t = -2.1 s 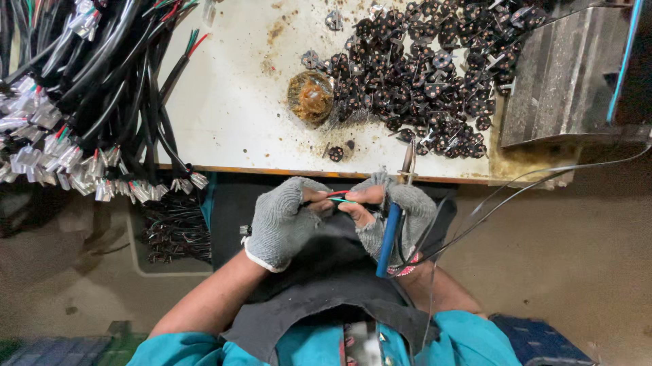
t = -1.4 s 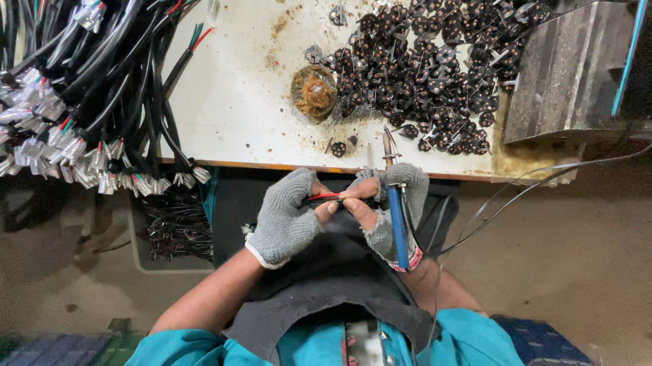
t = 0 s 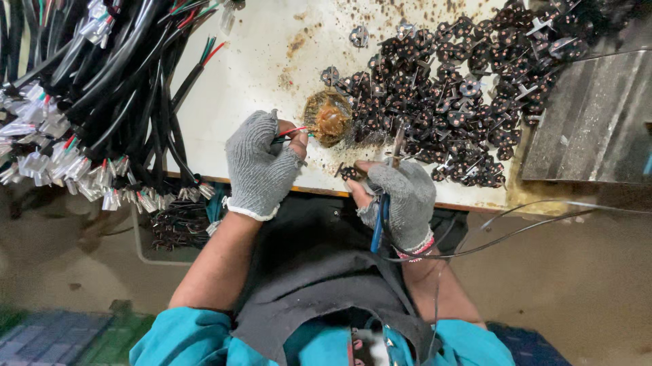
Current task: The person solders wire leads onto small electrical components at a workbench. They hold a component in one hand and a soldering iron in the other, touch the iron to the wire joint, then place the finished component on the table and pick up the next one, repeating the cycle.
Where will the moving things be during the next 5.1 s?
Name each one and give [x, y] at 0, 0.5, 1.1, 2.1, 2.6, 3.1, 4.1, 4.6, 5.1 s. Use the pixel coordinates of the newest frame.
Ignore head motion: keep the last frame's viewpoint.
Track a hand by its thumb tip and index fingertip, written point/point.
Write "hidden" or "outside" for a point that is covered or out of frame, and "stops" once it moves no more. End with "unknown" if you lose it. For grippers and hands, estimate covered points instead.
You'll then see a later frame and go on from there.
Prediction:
blue-handled soldering iron: [386, 195] [387, 209] [397, 229] [385, 226] [380, 228] [388, 227] [382, 228] [385, 220] [382, 219]
black cable with colored leads and white plug: [257, 158] [290, 200] [296, 195] [292, 186] [287, 189] stops
left hand: [302, 135]/[292, 136] [330, 193]/[326, 190] [338, 184]/[334, 181] [337, 180]/[331, 177] [336, 178]/[329, 178] [337, 180]/[325, 180] [336, 184]/[324, 181] [337, 187]/[324, 182] [337, 184]/[332, 180]
right hand: [351, 184]/[363, 168] [350, 201]/[363, 181] [370, 226]/[380, 208] [371, 220]/[370, 205] [366, 217]/[362, 206] [372, 219]/[370, 202] [366, 220]/[363, 208] [362, 209]/[369, 194] [358, 209]/[362, 196]

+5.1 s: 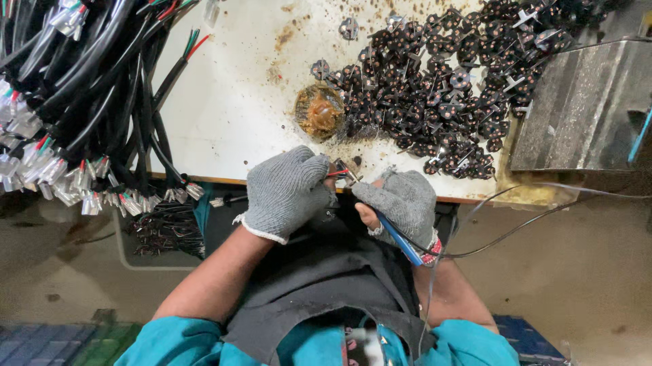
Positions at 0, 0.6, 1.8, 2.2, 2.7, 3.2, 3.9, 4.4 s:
blue-handled soldering iron: [380, 213] [386, 213] [419, 210] [401, 192] [399, 204] [380, 182] [406, 171] [413, 171]
black cable with colored leads and white plug: [282, 188] [284, 186] [280, 204] [291, 201] [288, 210] [227, 205] [243, 144] [244, 144]
small round black component: [337, 171] [337, 171] [341, 177] [345, 171] [334, 166] [263, 136] [280, 93] [281, 94]
left hand: [333, 179]/[327, 175] [334, 177]/[328, 174] [331, 197]/[325, 189] [338, 191]/[332, 188] [342, 208]/[332, 201] [285, 181]/[269, 188] [292, 123]/[282, 123] [296, 125]/[285, 126]
right hand: [355, 204]/[359, 190] [364, 201]/[368, 189] [381, 221]/[382, 199] [350, 186]/[357, 186] [352, 201]/[378, 192] [356, 169]/[356, 155] [369, 160]/[393, 152] [375, 161]/[400, 153]

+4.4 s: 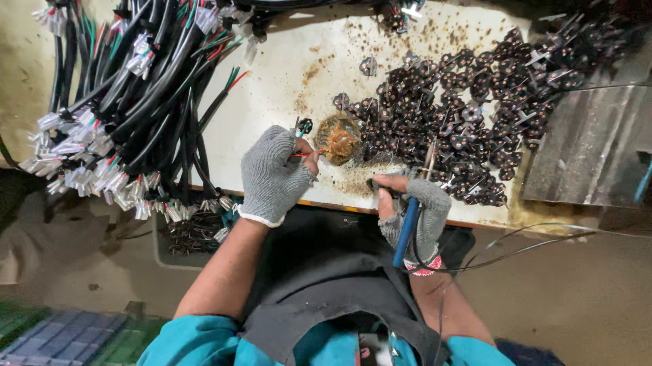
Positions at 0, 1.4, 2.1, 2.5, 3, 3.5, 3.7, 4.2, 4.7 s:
blue-handled soldering iron: [415, 201] [413, 214] [393, 202] [395, 201] [405, 240] [390, 238] stops
black cable with colored leads and white plug: [271, 171] [307, 224] [308, 202] [311, 199] [310, 200] stops
small round black component: [305, 125] [379, 204] [360, 183] [363, 182] [361, 183] stops
left hand: [315, 156]/[305, 157] [351, 228]/[341, 220] [353, 192]/[346, 185] [358, 189]/[350, 183] [355, 189]/[348, 184] stops
right hand: [382, 190]/[403, 186] [378, 209]/[380, 197] [363, 196]/[372, 183] [371, 192]/[374, 180] [374, 238]/[387, 213] [376, 226]/[380, 226] [364, 220]/[373, 236] [375, 222]/[375, 229] [374, 227]/[367, 222]

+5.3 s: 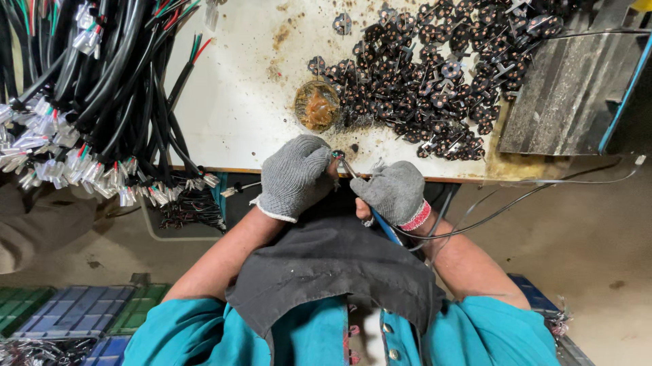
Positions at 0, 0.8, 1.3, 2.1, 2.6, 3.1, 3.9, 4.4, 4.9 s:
blue-handled soldering iron: [371, 205] [375, 205] [395, 172] [391, 182] [371, 163] [366, 168] [354, 194] [369, 189] [394, 192]
black cable with colored leads and white plug: [288, 176] [287, 177] [287, 179] [285, 181] [284, 182] [286, 181] [276, 186] [280, 184] [282, 184]
small round black component: [338, 156] [337, 156] [336, 160] [333, 162] [331, 162] [333, 163] [324, 168] [332, 166] [333, 165]
small round black component: hidden hidden hidden [356, 153] [349, 154] [344, 157] [341, 160] [347, 165] [352, 162]
left hand: [336, 161]/[326, 162] [334, 164]/[323, 165] [332, 164]/[323, 165] [330, 167]/[321, 167] [327, 166]/[321, 166] [328, 167]/[321, 166] [323, 176]/[313, 170] stops
right hand: [353, 186]/[366, 207] [363, 202]/[361, 189] [376, 154]/[383, 144] [364, 165]/[368, 156] [359, 153]/[356, 151] [357, 161]/[354, 156] [336, 182]/[331, 182] [338, 186]/[345, 173] [375, 174]/[372, 175]

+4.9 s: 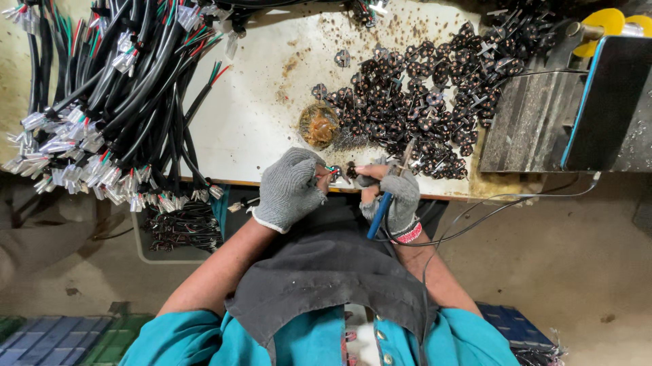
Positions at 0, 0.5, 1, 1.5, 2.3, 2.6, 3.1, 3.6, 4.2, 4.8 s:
blue-handled soldering iron: [389, 193] [383, 193] [389, 190] [372, 204] [362, 191] [389, 198] [396, 198] [380, 195] [389, 199] [385, 194]
black cable with colored leads and white plug: [288, 189] [288, 192] [291, 196] [287, 129] outside outside hidden hidden hidden hidden
small round black component: [335, 171] [336, 174] [353, 179] hidden hidden hidden hidden hidden hidden hidden
black cable with colored leads and white plug: [186, 119] [186, 119] [186, 119] [183, 121] [178, 123] [164, 165] [281, 205] [285, 208] [285, 213] [288, 207]
left hand: [329, 178]/[321, 173] [329, 180]/[323, 174] [317, 200]/[314, 167] unknown
right hand: [372, 178]/[370, 178] [348, 183]/[353, 169] [348, 190]/[358, 171] [359, 196]/[354, 185] [342, 181]/[347, 169] [353, 194]/[362, 170] [355, 207]/[378, 182] [345, 195]/[357, 184] [347, 197]/[354, 199] [343, 192]/[351, 193]

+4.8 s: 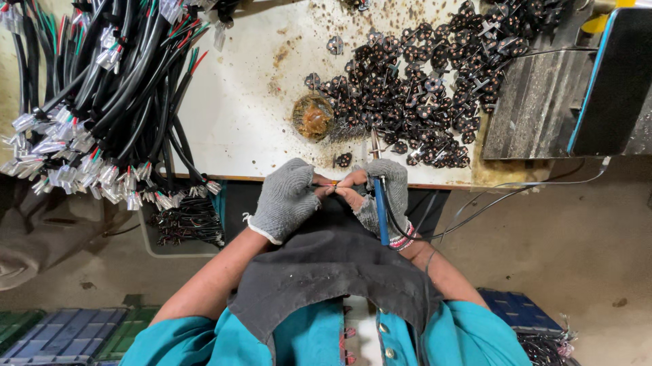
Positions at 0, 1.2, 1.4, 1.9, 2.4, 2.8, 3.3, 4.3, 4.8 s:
blue-handled soldering iron: [379, 187] [384, 182] [381, 200] [382, 203] [375, 204] [373, 205] [377, 208] [371, 210] [379, 202]
black cable with colored leads and white plug: [285, 201] [282, 183] [288, 185] [294, 181] [293, 180] [292, 180] [293, 181] [289, 183] [287, 183]
left hand: [329, 193]/[325, 186] [322, 173]/[317, 170] [329, 176]/[321, 170] [331, 172]/[326, 167] [330, 170]/[325, 166] [328, 170]/[323, 166] [329, 172]/[322, 166] stops
right hand: [336, 186]/[344, 187] [352, 198]/[356, 168] [358, 213]/[364, 177] [361, 198]/[367, 191] [354, 191]/[359, 189] [357, 195]/[354, 186] [364, 199]/[359, 189] [357, 194]/[360, 199] [359, 188]/[366, 178]

